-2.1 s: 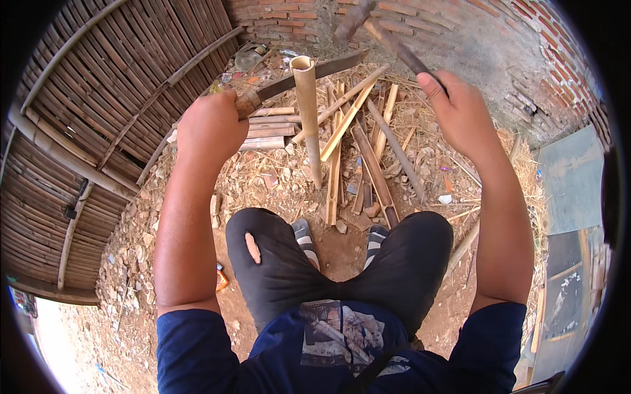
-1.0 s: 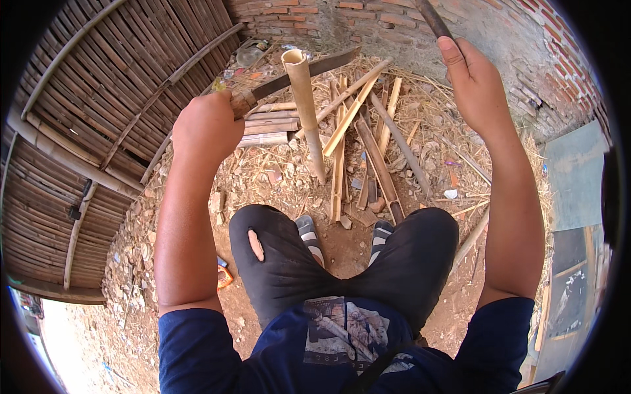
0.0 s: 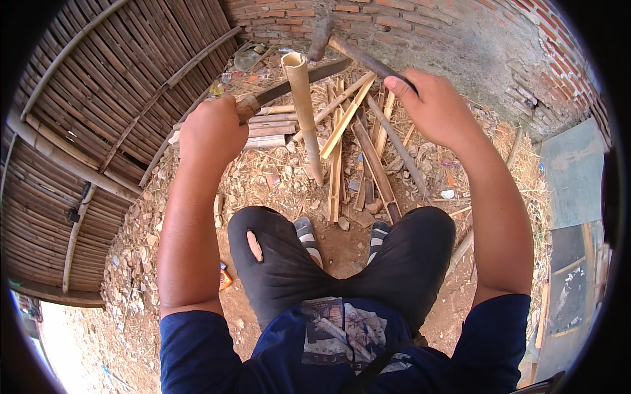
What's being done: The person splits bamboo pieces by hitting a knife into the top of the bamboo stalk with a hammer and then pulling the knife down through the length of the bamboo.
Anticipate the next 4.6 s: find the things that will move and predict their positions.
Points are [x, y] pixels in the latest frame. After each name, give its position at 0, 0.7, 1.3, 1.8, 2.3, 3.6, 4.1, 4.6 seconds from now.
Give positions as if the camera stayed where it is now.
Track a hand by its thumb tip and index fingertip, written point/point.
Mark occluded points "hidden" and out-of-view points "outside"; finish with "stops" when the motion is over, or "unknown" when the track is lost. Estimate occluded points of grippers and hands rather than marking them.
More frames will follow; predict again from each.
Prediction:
hammer with dark wooden handle: [361, 58] [416, 20] [408, 29] [381, 41] [345, 173] [362, 82] [357, 72] [364, 82]
left hand: [241, 123]/[228, 116] [245, 124]/[237, 117] [246, 123]/[235, 114] [250, 124]/[233, 116] [254, 127]/[237, 117] [245, 128]/[234, 121] [247, 126]/[240, 119] [253, 124]/[246, 117]
right hand: [387, 77]/[409, 95] [419, 57]/[423, 78] [406, 72]/[414, 97] [408, 77]/[416, 102] [369, 176]/[382, 177] [389, 106]/[397, 119] [381, 91]/[394, 109] [380, 105]/[390, 121]

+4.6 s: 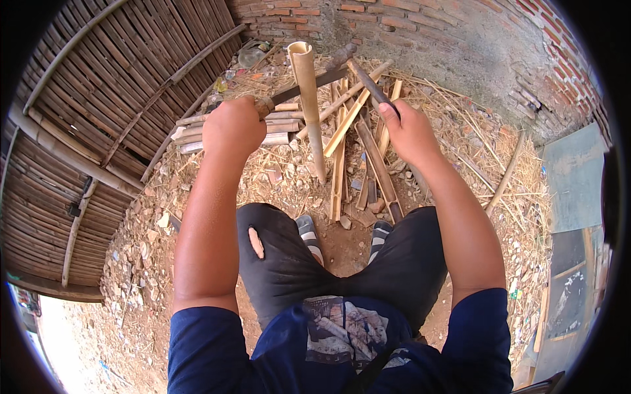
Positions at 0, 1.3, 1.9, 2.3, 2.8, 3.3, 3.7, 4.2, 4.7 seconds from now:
long knife with wooden handle: [289, 94] [293, 95] [294, 95] [292, 96] [297, 94] [294, 93] [300, 92] [302, 93] [296, 94]
hammer with dark wooden handle: [367, 81] [402, 31] [416, 38] [381, 55] [373, 66] [371, 74] [363, 87] [358, 92] [395, 68]
left hand: [257, 121]/[249, 114] [260, 120]/[252, 114] [262, 119]/[254, 112] [263, 119]/[253, 110] [262, 115]/[256, 108] [263, 113]/[250, 106] [262, 110]/[257, 104] [267, 110]/[258, 103] [262, 111]/[253, 102]
right hand: [383, 104]/[392, 120] [409, 67]/[409, 88] [422, 64]/[413, 83] [406, 80]/[407, 102] [394, 91]/[399, 110] [389, 100]/[393, 112] [379, 105]/[385, 116] [379, 108]/[385, 119] [393, 101]/[398, 113]

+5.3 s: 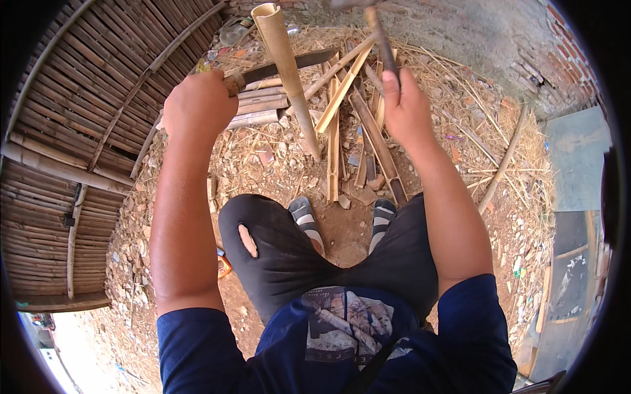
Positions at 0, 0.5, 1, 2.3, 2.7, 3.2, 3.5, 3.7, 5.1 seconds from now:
hammer with dark wooden handle: [380, 38] [328, 39] [310, 56] [295, 82] [295, 81] [311, 77] [309, 49] [305, 68] [311, 67]
left hand: [225, 96]/[217, 88] [238, 98]/[219, 89] [245, 96]/[229, 87] [247, 98]/[233, 92] [237, 99]/[236, 97] [234, 103]/[232, 102] [241, 102]/[235, 102] [251, 102]/[233, 106] [251, 106]/[239, 107]
right hand: [384, 75]/[388, 92] [368, 91]/[365, 99] [339, 97]/[343, 96] [321, 109]/[329, 103] [323, 115]/[331, 102] [338, 113]/[343, 106] [333, 107]/[339, 85] [338, 106]/[343, 94] [340, 110]/[346, 101]

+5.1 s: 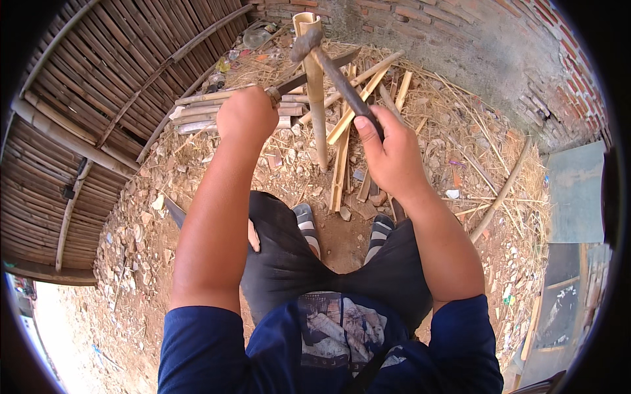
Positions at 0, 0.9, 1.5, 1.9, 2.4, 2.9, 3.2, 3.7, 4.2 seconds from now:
long knife with wooden handle: [297, 82] [302, 82] [301, 83] [304, 79] [320, 77] [325, 78] [318, 79] [320, 78] [325, 82]
hammer with dark wooden handle: [337, 78] [325, 95] [336, 80] [409, 37] [382, 73] [389, 76] [437, 49] [391, 72] [394, 71]
hollow bamboo stalk: [317, 95] [319, 94] [318, 93] [321, 88] [336, 88] [340, 88] [333, 88] [335, 88] [341, 90]
left hand: [273, 106]/[261, 106] [276, 109]/[268, 108] [281, 111]/[265, 109] [276, 109]/[258, 107] [290, 105]/[274, 100] [297, 104]/[281, 99] [289, 105]/[278, 101] [289, 103]/[278, 96] [293, 103]/[283, 96]
right hand: [358, 120]/[364, 113] [352, 124]/[361, 131] [364, 116]/[367, 128] [414, 83]/[407, 94] [406, 94]/[407, 107] [410, 103]/[411, 115] [426, 93]/[424, 98] [403, 103]/[409, 110] [416, 101]/[416, 111]

